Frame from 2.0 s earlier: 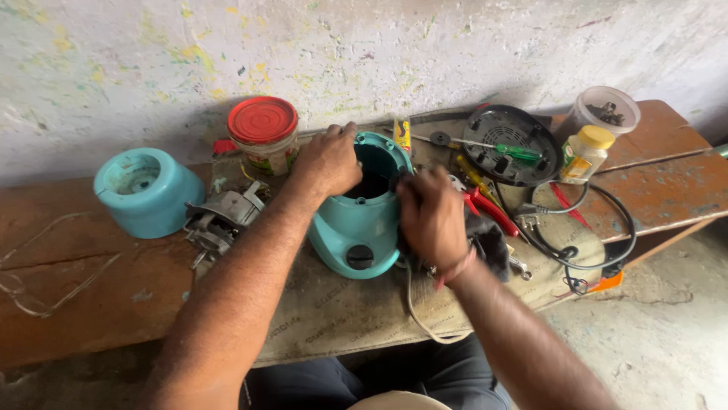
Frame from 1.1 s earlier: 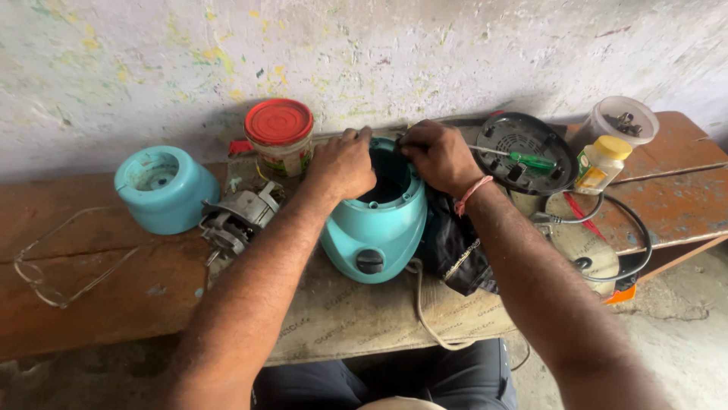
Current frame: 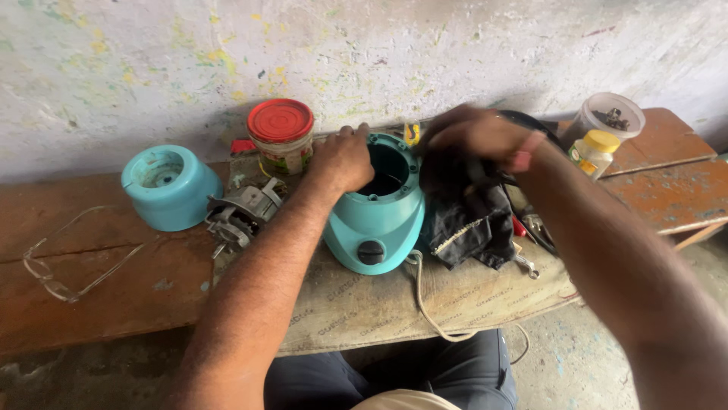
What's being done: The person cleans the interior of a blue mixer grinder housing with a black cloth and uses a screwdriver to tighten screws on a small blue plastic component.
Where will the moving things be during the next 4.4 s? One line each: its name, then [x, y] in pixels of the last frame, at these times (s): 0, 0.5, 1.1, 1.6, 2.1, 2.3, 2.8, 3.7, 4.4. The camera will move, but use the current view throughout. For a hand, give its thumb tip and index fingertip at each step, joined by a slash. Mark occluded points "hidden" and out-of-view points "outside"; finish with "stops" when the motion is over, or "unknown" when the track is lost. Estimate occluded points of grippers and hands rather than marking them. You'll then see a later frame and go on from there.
black cloth: [466, 211] [456, 232] [452, 235] [455, 241] [473, 224] [464, 230] [427, 253] [529, 252] [392, 296]
teal mixer grinder housing with black knob: [375, 214] [375, 216] [375, 214] [374, 215] [363, 215] [356, 217] [362, 215] [383, 213] [383, 213]
left hand: [363, 167]/[362, 124] [363, 169]/[362, 125] [363, 167]/[362, 125] [363, 168]/[361, 126] [361, 159]/[362, 123] [362, 160]/[362, 129] [358, 161]/[360, 127] [484, 251]/[471, 187] [374, 278]/[384, 252]
right hand: [438, 142]/[422, 146] [407, 163]/[407, 160] [413, 186]/[412, 171] [409, 207]/[417, 187] [381, 221]/[388, 201] [378, 215]/[373, 201] [383, 211]/[379, 200] [575, 221]/[557, 193] [416, 287]/[414, 273]

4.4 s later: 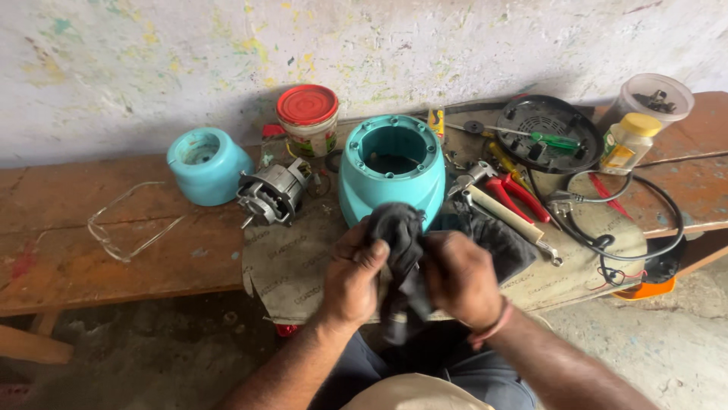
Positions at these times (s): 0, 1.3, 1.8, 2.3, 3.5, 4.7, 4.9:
black cloth: [402, 262] [411, 272] [404, 269] [399, 272] [397, 268] [395, 270] [391, 275]
left hand: [382, 242]/[394, 219] [374, 217]/[369, 177] [371, 169]/[348, 143] [388, 182]/[343, 152] [391, 186]/[346, 149] [349, 191]/[347, 180] [357, 226]/[352, 216]
right hand: [427, 257]/[425, 243] [395, 169]/[401, 175] stops

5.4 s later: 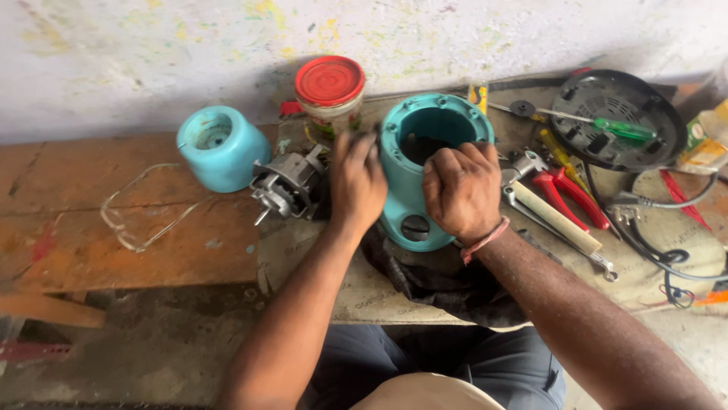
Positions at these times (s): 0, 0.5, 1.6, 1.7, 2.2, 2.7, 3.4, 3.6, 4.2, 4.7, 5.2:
black cloth: [421, 278] [416, 280] [375, 297] [379, 293] [447, 332] [463, 322] [440, 285] [432, 289] [443, 293] [455, 293] [463, 301]
teal mixer grinder housing with black knob: [423, 180] [413, 185] [429, 207] [429, 207] [429, 207] [429, 207] [432, 185] [432, 184] [430, 188] [430, 185] [433, 178]
left hand: [373, 151]/[375, 134] [383, 241]/[393, 225] [351, 243]/[353, 210] [356, 252]/[360, 216] [355, 300]/[366, 279] [401, 161]/[395, 144] [452, 130]/[416, 82] [452, 130]/[415, 80] [456, 130]/[419, 78] [456, 135]/[422, 79] [453, 132]/[416, 80]
right hand: [429, 165]/[435, 172] [424, 166]/[430, 172] [445, 286]/[445, 244] [402, 355]/[411, 294] [553, 331]/[513, 311] [481, 253]/[517, 197] [462, 264]/[442, 222] [442, 259]/[418, 217] [454, 249]/[426, 220] [467, 255]/[449, 210] [453, 230]/[424, 186]

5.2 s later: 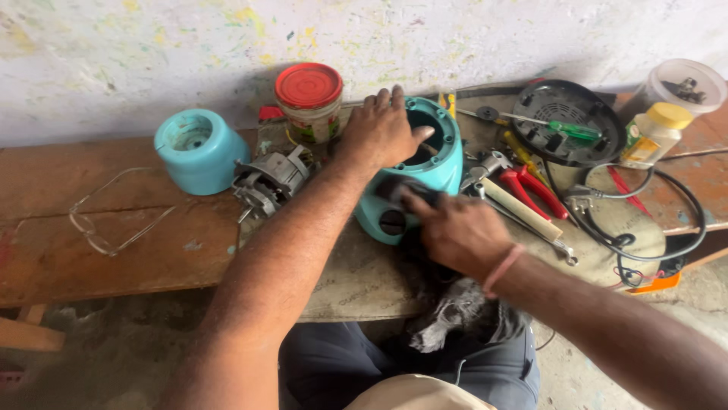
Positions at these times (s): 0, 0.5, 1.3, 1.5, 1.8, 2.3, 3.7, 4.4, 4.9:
black cloth: [446, 290] [444, 297] [430, 210] [428, 249] [461, 265] [455, 262] [466, 244] [469, 235] [475, 237]
right hand: [433, 224]/[404, 184] [409, 225]/[383, 189] [406, 245]/[426, 206] [438, 204]/[441, 196] [469, 132]/[467, 114] [466, 135]/[460, 129] [466, 136]/[475, 135] [469, 132]/[473, 128] [470, 136]/[464, 133]

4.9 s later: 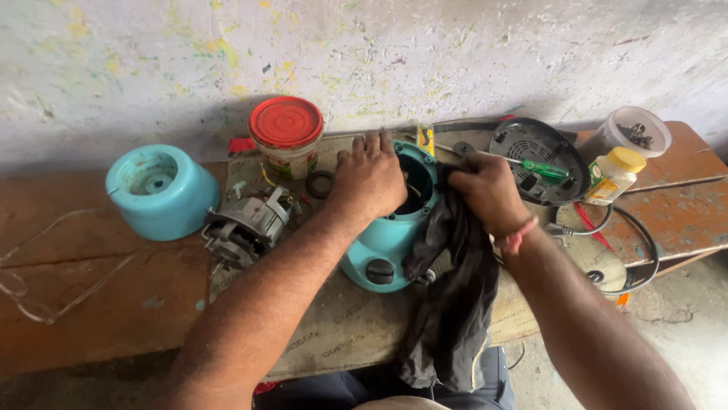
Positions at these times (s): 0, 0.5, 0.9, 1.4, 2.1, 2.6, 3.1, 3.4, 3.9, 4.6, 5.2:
black cloth: [455, 279] [454, 266] [450, 301] [474, 300] [419, 345] [379, 283] [389, 254] [387, 226] [464, 300] [407, 250] [378, 299]
teal mixer grinder housing with black knob: [389, 225] [390, 228] [386, 229] [412, 249] stops
left hand: [394, 176]/[377, 128] [394, 175]/[379, 129] [398, 171]/[373, 119] [465, 310]/[452, 267] [410, 337]/[402, 267] [311, 236]/[318, 231] [184, 194]/[199, 182] [220, 240]/[239, 233] [420, 292]/[426, 289] [341, 243]/[339, 220] [353, 273]/[373, 221]
right hand: [448, 178]/[442, 173] [426, 144]/[430, 145] [436, 207]/[441, 204] [477, 267]/[489, 238] [428, 302]/[413, 286] [444, 285]/[430, 262] [533, 280]/[515, 268] [527, 202]/[513, 207] [474, 217]/[446, 209] [511, 221]/[466, 204] [428, 267]/[400, 252]

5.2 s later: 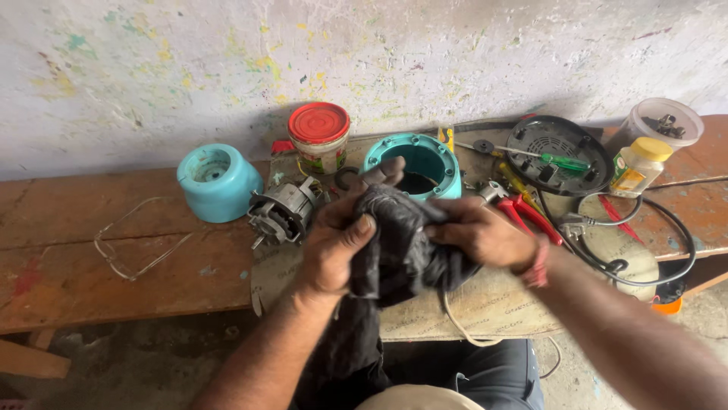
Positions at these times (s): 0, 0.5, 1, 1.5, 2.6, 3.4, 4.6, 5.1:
black cloth: [390, 256] [342, 275] [351, 273] [352, 270] [353, 297] [357, 287] [337, 265] [334, 253]
teal mixer grinder housing with black knob: [412, 184] [418, 202] [420, 199] [421, 194] [419, 193] [422, 192] [412, 193] [416, 194]
left hand: [363, 219]/[380, 181] [377, 142]/[379, 130] [388, 145]/[389, 143] [402, 135]/[400, 137] [393, 211]/[392, 205] [371, 171]/[366, 165] [411, 259]/[364, 214] [420, 251]/[378, 211]
right hand: [439, 238]/[415, 226] [434, 134]/[438, 125] [437, 154]/[431, 138] [437, 153]/[431, 134] [438, 153]/[433, 135] [439, 149]/[432, 132] stops

